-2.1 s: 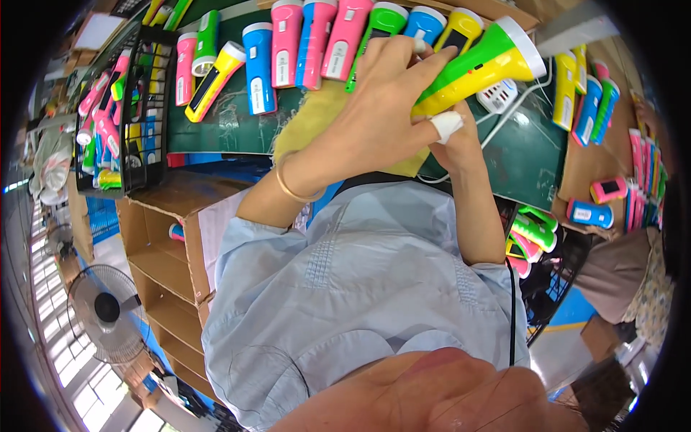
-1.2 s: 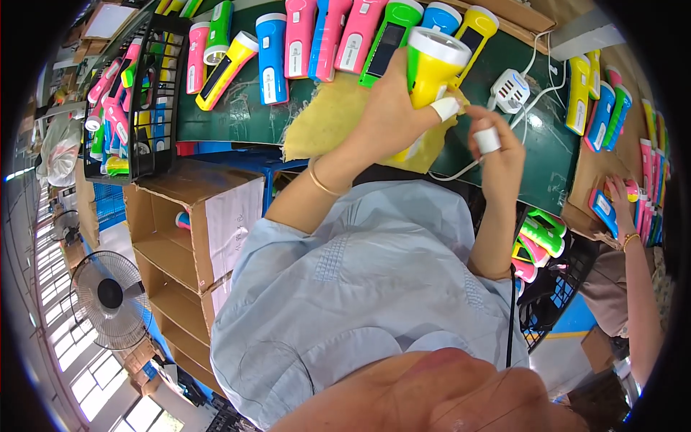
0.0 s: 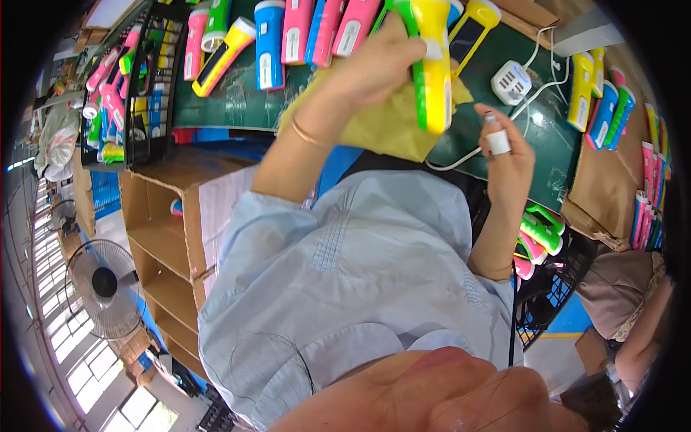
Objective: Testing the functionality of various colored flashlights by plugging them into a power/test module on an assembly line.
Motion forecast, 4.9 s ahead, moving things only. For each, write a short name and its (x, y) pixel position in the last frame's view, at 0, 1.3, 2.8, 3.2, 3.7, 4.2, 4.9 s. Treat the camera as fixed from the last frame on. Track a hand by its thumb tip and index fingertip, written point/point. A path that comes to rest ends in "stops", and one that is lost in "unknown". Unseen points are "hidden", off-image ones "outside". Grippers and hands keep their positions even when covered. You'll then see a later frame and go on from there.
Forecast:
yellow flashlight with green solar-panel side: (430, 59) (413, 87) (426, 108) (428, 99) (550, 98) (618, 180) (612, 209)
green flashlight with yellow solar-panel side: hidden hidden hidden hidden hidden outside (425, 91)
white charging cable: (466, 158) (473, 151) (453, 165) (442, 165) (482, 154) (496, 156) (503, 123)
left hand: (445, 46)/(442, 31) (375, 28)/(431, 35) (440, 137)/(425, 84) (454, 123)/(421, 62) (449, 25)/outside outside (443, 150)/(440, 85)
right hand: (487, 124)/(477, 111) (411, 175)/(405, 162) (450, 121)/(457, 130) (446, 108)/(456, 110) (564, 130)/(556, 102) (591, 155)/(597, 134) (437, 128)/(446, 103)

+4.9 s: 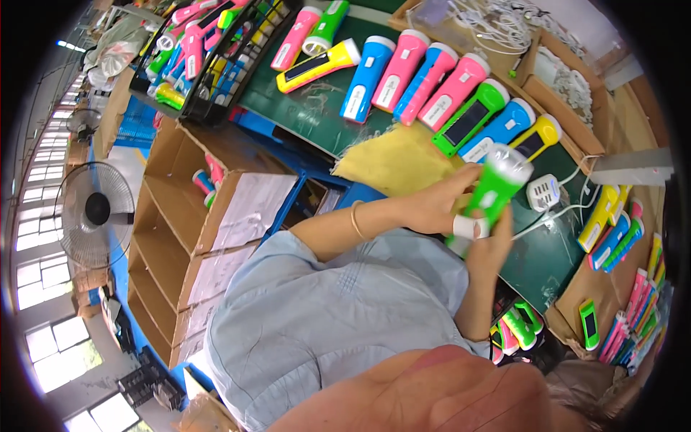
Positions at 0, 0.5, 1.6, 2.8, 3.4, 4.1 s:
green flashlight with yellow solar-panel side: (491, 194) (477, 193) (469, 162) (467, 174) (472, 189) (481, 173)
white charging cable: (527, 230) (520, 234) (479, 250) (513, 237) (485, 248) (530, 230)
left hand: (475, 238)/(492, 183) (503, 180)/(508, 179) (500, 122)/(501, 118) (485, 166)/(493, 155) (488, 201)/(494, 166) (484, 200)/(480, 150)
right hand: (474, 216)/(488, 197) (489, 233)/(486, 220) (508, 210)/(507, 202) (478, 213)/(476, 199) (499, 216)/(491, 221) (487, 189)/(490, 198)

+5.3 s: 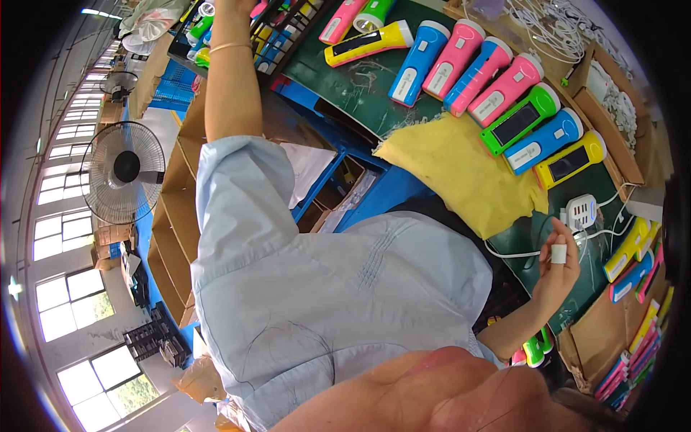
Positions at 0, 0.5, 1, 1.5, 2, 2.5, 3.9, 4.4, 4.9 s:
green flashlight with yellow solar-panel side: hidden outside (545, 64) (535, 182) (556, 212) (529, 142) (537, 246) (532, 211) (529, 208)
white charging cable: (518, 256) (560, 244) (529, 249) (548, 256) (557, 254) (519, 257) (572, 249) (555, 252) (512, 261)
left hand: outside outside (498, 66)/(492, 44) (518, 214)/(529, 187) (557, 177)/(561, 192) (570, 103)/(543, 42) (507, 265)/(544, 232) (507, 237)/(526, 174) (516, 219)/(529, 172)
right hand: (560, 235)/(556, 221) (524, 234)/(518, 229) (566, 193)/(576, 166) (493, 204)/(534, 188) (522, 235)/(524, 227) (560, 233)/(551, 215) (489, 214)/(510, 189) (527, 245)/(520, 246) (530, 220)/(529, 229)

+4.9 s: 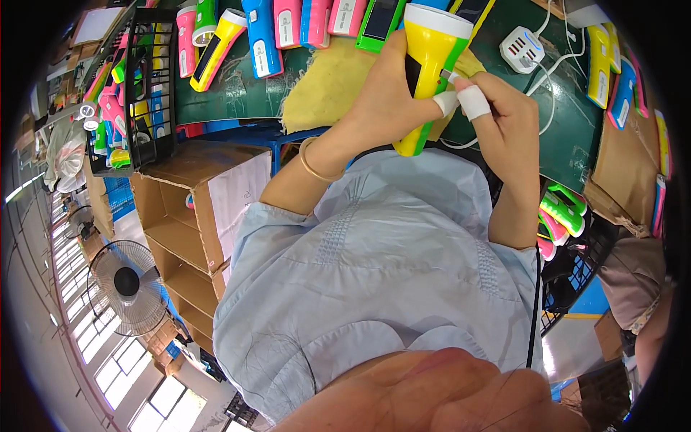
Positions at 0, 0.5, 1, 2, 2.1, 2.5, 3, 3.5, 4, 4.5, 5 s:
green flashlight with yellow solar-panel side: (429, 78) (431, 58) (425, 47) (411, 44) (423, 38) (640, 153) (639, 153) (631, 183) stops
yellow flashlight with pink solar-panel side: hidden hidden hidden hidden hidden hidden hidden (539, 145) (446, 88) (441, 60) (448, 115)
white charging cable: (466, 145) (522, 94) (516, 103) (511, 105) (510, 110) (511, 128) (517, 127) (536, 85) (528, 93) (530, 91) (497, 125)
white USB charging hub: (521, 50) (521, 50) (521, 50) (521, 50) (521, 50) (541, 77) (539, 80) (522, 47) stops
left hand: (449, 97)/(427, 43) (462, 84)/(419, 23) outside/(426, 9) outside/(427, 8) outside outside unknown
right hand: (457, 89)/(467, 98) (460, 81)/(465, 82) (438, 83)/(422, 69) (418, 67)/(415, 52) (431, 51)/(426, 34) (635, 158)/(629, 151) (619, 159)/(634, 170) (480, 116)/(504, 94) (485, 107)/(479, 92) (496, 91)/(483, 84) (457, 50)/(449, 51)

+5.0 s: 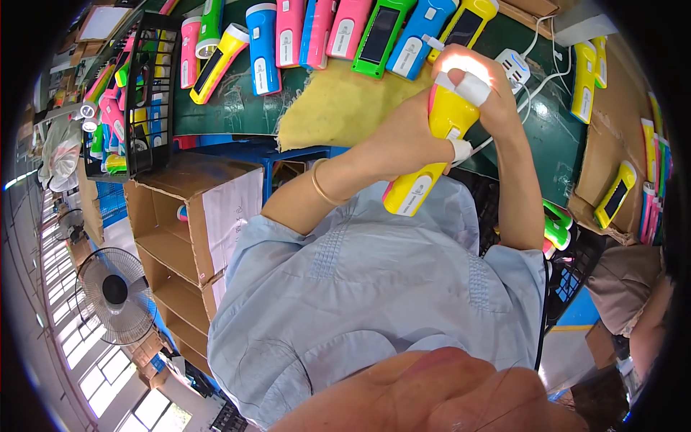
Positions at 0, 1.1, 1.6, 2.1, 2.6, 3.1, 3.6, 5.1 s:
yellow flashlight with pink solar-panel side: (437, 135) (416, 89) (371, 52) (410, 90) (401, 83) (439, 131) (413, 100) (396, 70)
white charging cable: (483, 145) (516, 111) (469, 156) (467, 155) (495, 134) (511, 113) (463, 154) (482, 148)
left hand: (470, 152)/(460, 122) (432, 63)/(438, 60) outside (423, 19)/(437, 29) (352, 16)/(411, 24) (438, 160)/(441, 90) (441, 125)/(423, 58) (421, 46)/(401, 31)
right hand: (447, 74)/(440, 74) (465, 113)/(458, 88) (487, 119)/(481, 108) (455, 97)/(449, 87) (420, 179)/(413, 154) (459, 115)/(454, 98) (477, 124)/(471, 127) (529, 123)/(525, 94)

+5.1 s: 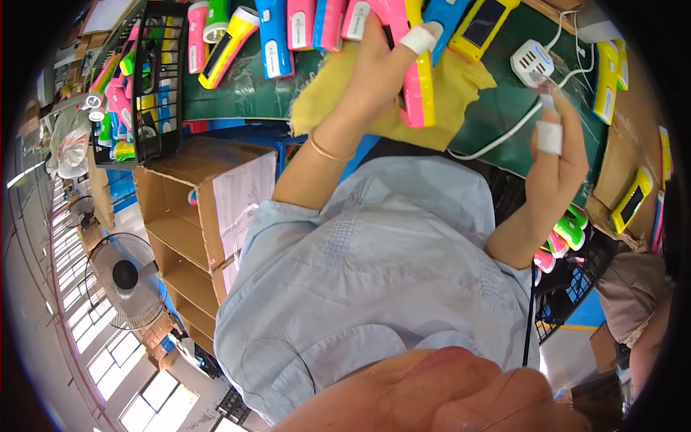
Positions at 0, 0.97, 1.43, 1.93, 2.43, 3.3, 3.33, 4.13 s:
yellow flashlight with pink solar-panel side: (412, 59) (436, 63) (631, 141) (635, 157) stops
pink flashlight with yellow side: hidden hidden outside outside (549, 113) (450, 59) (450, 59) (465, 127)
white charging cable: (499, 140) (517, 113) (521, 137) (517, 125) (466, 149) (529, 105) (532, 105) (550, 87)
white USB charging hub: (532, 63) (532, 63) (542, 88) (541, 71) (532, 51) stops
left hand: (436, 33)/(414, 17) outside/(453, 13) (190, 0)/outside outside (451, 124)/(467, 101) (458, 25)/(468, 31) (460, 24)/(468, 29) (495, 143)/(493, 114)
right hand: (548, 118)/(545, 87) (458, 90)/(443, 77) (639, 169)/(635, 158) (591, 125)/(589, 105) (493, 104)/(499, 78) (491, 115)/(487, 90) (494, 115)/(489, 89) (494, 65)/(470, 62)

